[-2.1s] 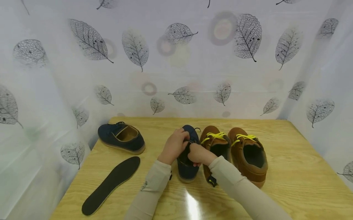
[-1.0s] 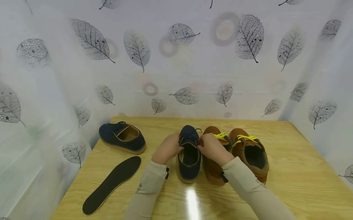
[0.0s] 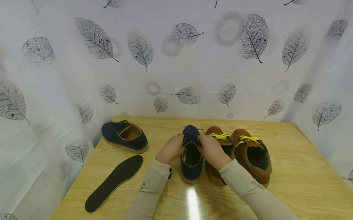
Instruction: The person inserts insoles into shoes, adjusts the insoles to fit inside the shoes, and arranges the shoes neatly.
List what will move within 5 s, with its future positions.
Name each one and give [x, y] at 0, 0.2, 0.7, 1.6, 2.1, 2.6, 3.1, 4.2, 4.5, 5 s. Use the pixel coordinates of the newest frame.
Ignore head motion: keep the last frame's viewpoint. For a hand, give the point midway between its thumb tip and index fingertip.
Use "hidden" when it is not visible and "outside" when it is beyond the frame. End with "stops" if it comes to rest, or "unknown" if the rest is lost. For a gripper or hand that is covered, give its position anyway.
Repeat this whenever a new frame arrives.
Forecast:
navy blue shoe: [125, 136] [125, 136] [125, 136] [125, 136] [125, 136] [125, 136] [126, 138] [150, 141] [156, 144] [163, 147]
left hand: [185, 143] [185, 145] [189, 142] [188, 143] [180, 140] [124, 128] [118, 137] [141, 142] [146, 142] [153, 144]
right hand: [198, 148] [198, 147] [199, 147] [195, 153] [192, 152] [200, 148] [198, 148] [205, 146] stops

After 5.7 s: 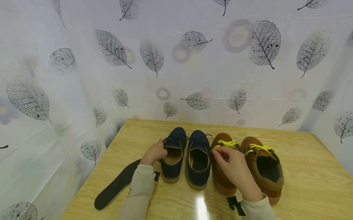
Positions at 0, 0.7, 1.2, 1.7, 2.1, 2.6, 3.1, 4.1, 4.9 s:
black insole: [120, 182] [120, 182] [120, 182] [120, 182] [128, 177] [132, 170] [159, 167] [195, 154] [200, 158]
left hand: [162, 146] [163, 149] [169, 147] [143, 160] [138, 173] [139, 165] [164, 153] [179, 141] [169, 139]
right hand: [213, 152] [213, 153] [213, 154] [209, 155] [210, 155] [210, 155] [195, 163] [198, 154] [203, 156]

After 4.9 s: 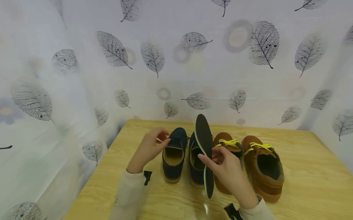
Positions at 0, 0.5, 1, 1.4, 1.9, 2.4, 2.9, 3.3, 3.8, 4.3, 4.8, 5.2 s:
navy blue shoe: [174, 155] [171, 153] stops
black insole: [206, 153] [193, 159] [184, 181] [174, 170] [169, 166] [168, 169] [166, 167] [165, 164] [166, 168] [168, 158] stops
left hand: [170, 139] [172, 149] [172, 144] stops
right hand: [205, 154] [195, 156] [185, 171] [176, 164] [172, 159] [167, 159] [164, 170] [167, 174] [168, 163] [169, 176] [171, 163] [169, 164]

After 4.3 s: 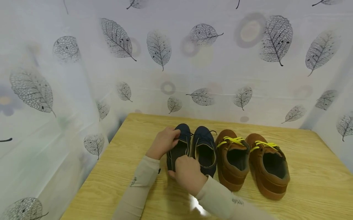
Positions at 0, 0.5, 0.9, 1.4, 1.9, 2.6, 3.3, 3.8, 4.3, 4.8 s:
black insole: [176, 155] [176, 156] [175, 156] [175, 163] [175, 163] [175, 158] [174, 157] [174, 157] [181, 154] [181, 154]
right hand: [175, 173] [177, 160] [175, 161] [175, 154] [173, 152] [179, 159] [178, 156] [180, 154] [182, 141] [180, 140]

